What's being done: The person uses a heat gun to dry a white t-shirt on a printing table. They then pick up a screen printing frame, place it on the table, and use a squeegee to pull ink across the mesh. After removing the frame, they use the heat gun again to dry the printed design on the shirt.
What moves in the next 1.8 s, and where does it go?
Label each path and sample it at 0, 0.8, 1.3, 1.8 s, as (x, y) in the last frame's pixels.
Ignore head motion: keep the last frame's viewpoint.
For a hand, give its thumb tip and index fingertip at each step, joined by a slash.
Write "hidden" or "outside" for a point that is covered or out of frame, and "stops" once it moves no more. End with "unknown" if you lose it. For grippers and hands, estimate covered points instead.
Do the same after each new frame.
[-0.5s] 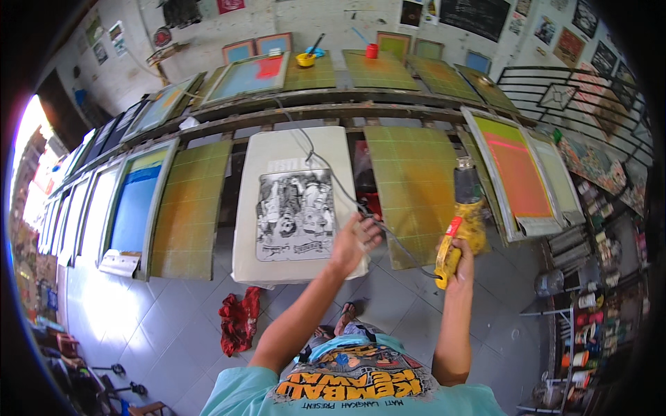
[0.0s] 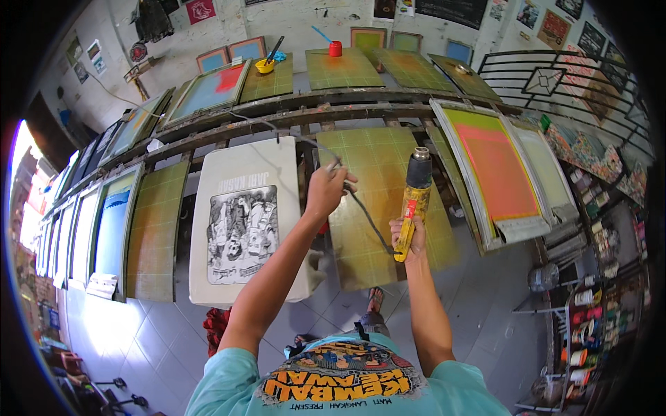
yellow heat gun: (414, 203) (417, 169) stops
black power cord: (341, 179) (356, 122) (362, 120) (365, 110)
left hand: (345, 167)/(344, 161) (363, 122)/(361, 125) (374, 115)/(369, 112) (373, 107)/(366, 105)
right hand: (412, 213)/(403, 218) (410, 172)/(400, 171) (405, 177)/(400, 179) (400, 171)/(398, 174)

